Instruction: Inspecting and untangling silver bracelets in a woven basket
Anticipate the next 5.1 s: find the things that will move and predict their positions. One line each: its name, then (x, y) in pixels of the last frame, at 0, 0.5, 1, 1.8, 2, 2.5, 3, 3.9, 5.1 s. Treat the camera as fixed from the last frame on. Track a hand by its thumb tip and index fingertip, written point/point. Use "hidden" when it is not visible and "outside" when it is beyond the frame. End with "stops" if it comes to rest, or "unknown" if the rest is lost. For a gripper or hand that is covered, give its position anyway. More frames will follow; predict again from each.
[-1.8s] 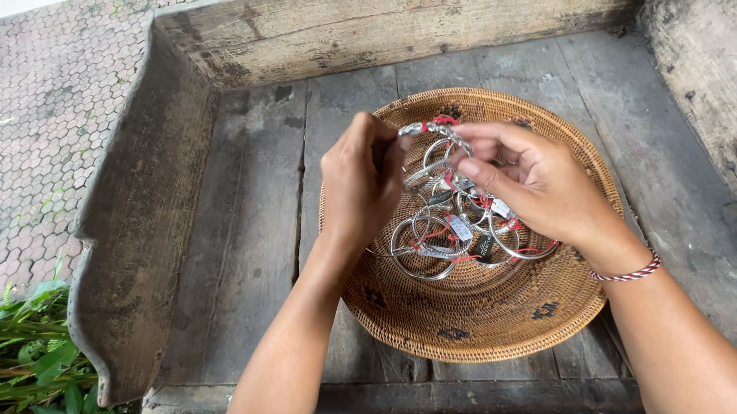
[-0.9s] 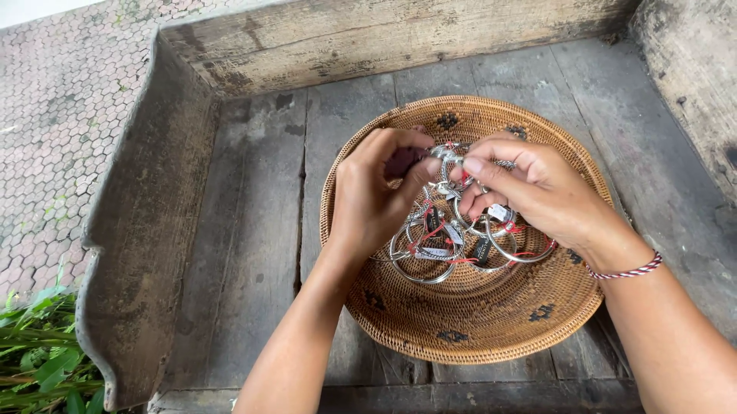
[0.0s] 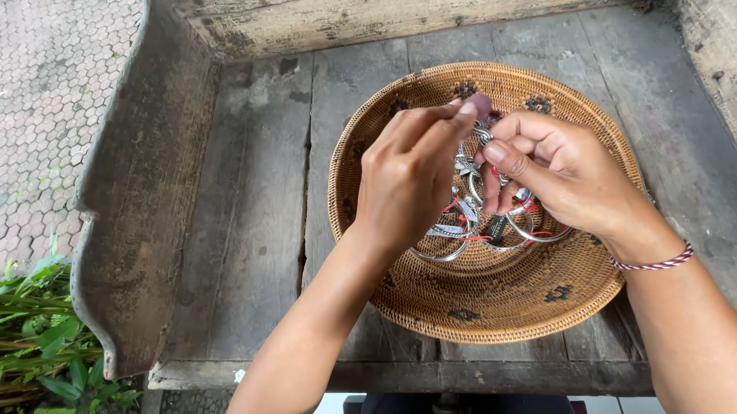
braided silver bracelet: (486, 140) (463, 130) (486, 126) (456, 155) (457, 156) (461, 144) (501, 109) (508, 165) (507, 148)
purple polishing cloth: (478, 108) (460, 104) (477, 96) (458, 115) (455, 134) (453, 125) (413, 96) (495, 135) (477, 120)
left hand: (455, 135)/(472, 107) (444, 128)/(447, 114) (443, 136)/(478, 107) (442, 113)/(450, 119) (448, 114)/(421, 148) (442, 112)/(430, 140) (389, 85)/(401, 115) (486, 157)/(502, 133) (479, 142)/(485, 127)
right hand: (487, 151)/(489, 168) (477, 156)/(480, 176) (488, 138)/(494, 161) (461, 186)/(472, 181) (454, 199)/(472, 194) (461, 180)/(454, 174) (514, 131)/(500, 144) (537, 132)/(501, 111) (474, 174)/(484, 86)

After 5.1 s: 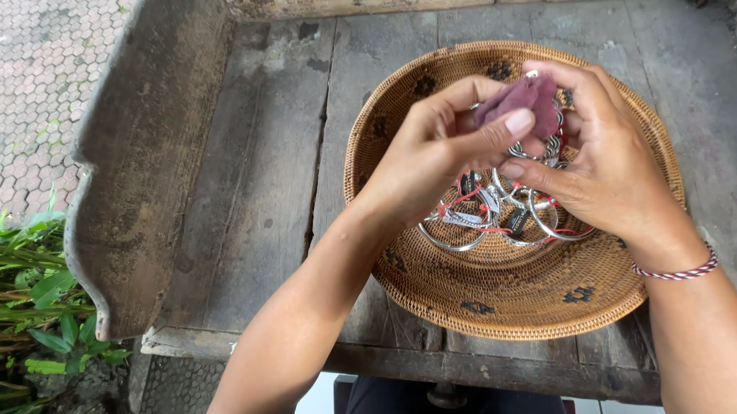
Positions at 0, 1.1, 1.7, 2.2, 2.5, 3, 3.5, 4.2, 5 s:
braided silver bracelet: (548, 138) (536, 117) (524, 116) (529, 123) (527, 119) (516, 118) (514, 118) (518, 127) (526, 132)
purple polishing cloth: (524, 103) (539, 88) (522, 84) (534, 84) (515, 87) (493, 82) (489, 86) (507, 88) (526, 97)
left hand: (525, 128)/(530, 112) (502, 101)/(521, 65) (474, 100)/(507, 72) (517, 129)/(532, 105) (497, 107)/(516, 82) (471, 105)/(492, 84) (479, 101)/(492, 85) (499, 126)/(510, 95) (524, 134)/(514, 117)
right hand: (503, 164)/(529, 68) (525, 140)/(537, 162) (518, 142)/(516, 169) (517, 141)/(520, 175) (519, 144)/(519, 169) (516, 148)/(508, 167) (516, 148)/(518, 178) (513, 152)/(523, 188) (516, 144)/(529, 179)

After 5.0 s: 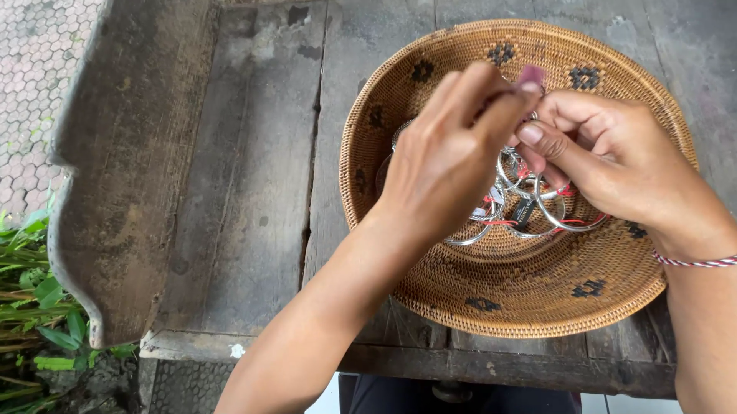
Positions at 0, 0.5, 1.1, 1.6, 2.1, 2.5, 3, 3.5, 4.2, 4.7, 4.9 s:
braided silver bracelet: (531, 117) (528, 116) (524, 115) (531, 123) (529, 129) (519, 116) (522, 118) (525, 102) (518, 90) (581, 116) (567, 137)
purple polishing cloth: (531, 79) (538, 80) (516, 80) (529, 86) (543, 79) (494, 67) (505, 73) (489, 104) (482, 119) (514, 127) (512, 119)
left hand: (529, 120)/(518, 102) (534, 124)/(528, 107) (479, 105)/(514, 84) (509, 111)/(533, 76) (527, 116)/(543, 91) (461, 100)/(506, 66) (477, 105)/(513, 72) (451, 104)/(502, 64) (478, 99)/(488, 89) (519, 107)/(511, 109) (516, 116)/(507, 119)
right hand: (520, 131)/(535, 168) (524, 131)/(535, 164) (519, 140)/(538, 174) (528, 143)/(533, 170) (530, 149)/(530, 167) (523, 151)/(535, 168) (525, 144)/(516, 173) (541, 132)/(533, 170) (546, 118)/(522, 66) (589, 71)/(526, 97) (574, 92)/(536, 110)

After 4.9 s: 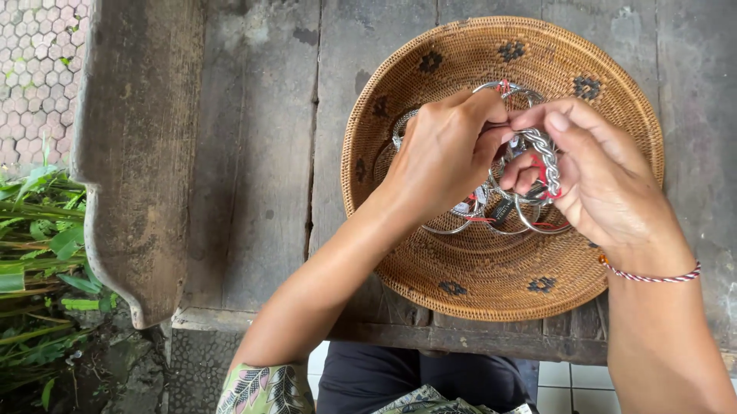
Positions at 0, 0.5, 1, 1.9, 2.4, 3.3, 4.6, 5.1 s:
braided silver bracelet: (544, 155) (544, 174) (543, 167) (533, 173) (534, 177) (507, 172) (491, 163) (502, 140)
purple polishing cloth: (497, 132) (506, 150) (498, 167) (536, 123) (510, 128) (485, 124) (469, 117) (453, 100)
left hand: (502, 129)/(493, 132) (510, 159)/(522, 149) (509, 139)/(506, 132) (532, 151)/(556, 109) (532, 157)/(543, 116) (514, 129)/(526, 107) (506, 120)/(498, 110) (500, 98)/(502, 78)
right hand: (554, 116)/(520, 126) (558, 119)/(535, 111) (589, 169)/(502, 121) (568, 108)/(534, 124) (551, 122)/(525, 129) (530, 130)/(511, 145) (500, 174)/(489, 105) (486, 190)/(509, 99)

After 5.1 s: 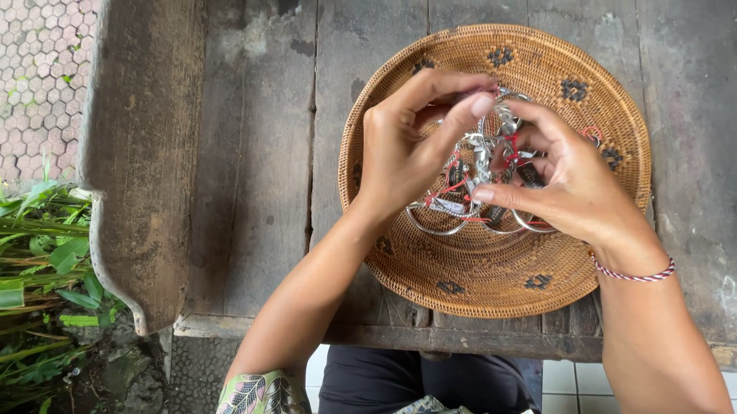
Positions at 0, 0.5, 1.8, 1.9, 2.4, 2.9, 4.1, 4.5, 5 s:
braided silver bracelet: (493, 144) (516, 129) (502, 153) (503, 154) (509, 152) (505, 164) (525, 132) (539, 140) (510, 144)
purple polishing cloth: (443, 106) (480, 139) (467, 116) (468, 119) (478, 109) (420, 106) (469, 128) (477, 136) (453, 119)
left hand: (488, 103)/(490, 84) (513, 148)/(515, 144) (489, 116)/(479, 115) (487, 117)/(474, 119) (494, 118)/(499, 101) (464, 92)/(453, 107) (505, 128)/(509, 131) (508, 150)/(509, 148) (489, 111)/(484, 112)
right hand: (480, 193)/(499, 106) (492, 184)/(520, 93) (471, 211)/(502, 109) (470, 210)/(500, 112) (469, 203)/(511, 101) (462, 219)/(487, 111) (489, 186)/(513, 98) (491, 181)/(533, 107) (485, 179)/(511, 109)

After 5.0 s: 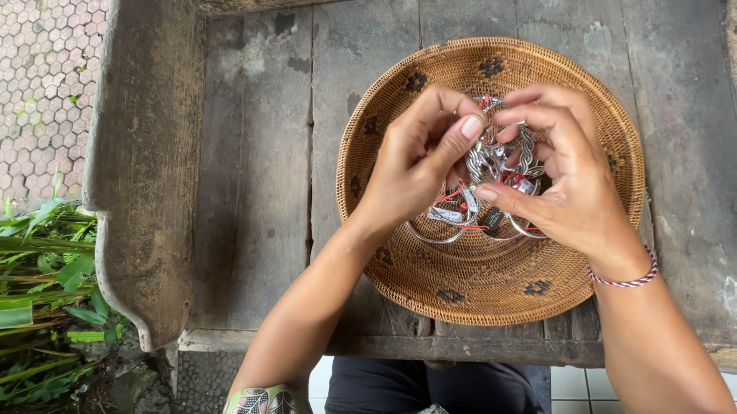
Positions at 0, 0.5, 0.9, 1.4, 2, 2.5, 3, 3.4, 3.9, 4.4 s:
braided silver bracelet: (501, 155) (501, 122) (494, 150) (488, 148) (492, 148) (475, 155) (480, 152) (484, 150) (476, 143) hidden
purple polishing cloth: (443, 132) (472, 120) (463, 126) (453, 115) (474, 137) (456, 129) (481, 150) (453, 126) (436, 119) hidden
left hand: (478, 124)/(474, 125) (479, 133)/(484, 107) (484, 129)/(470, 127) (484, 133)/(461, 103) (485, 128)/(485, 128) (463, 105)/(451, 118) (505, 152)/(498, 143) (472, 122)/(458, 120) (457, 112)/(442, 108) (498, 146)/(489, 143)
right hand: (479, 189)/(501, 120) (509, 145)/(507, 162) (476, 177)/(484, 167) (483, 172)/(480, 166) (494, 161)/(502, 181) (489, 169)/(495, 189) (503, 159)/(495, 155) (492, 165)/(485, 184) (492, 169)/(482, 182) (492, 162)/(479, 172)

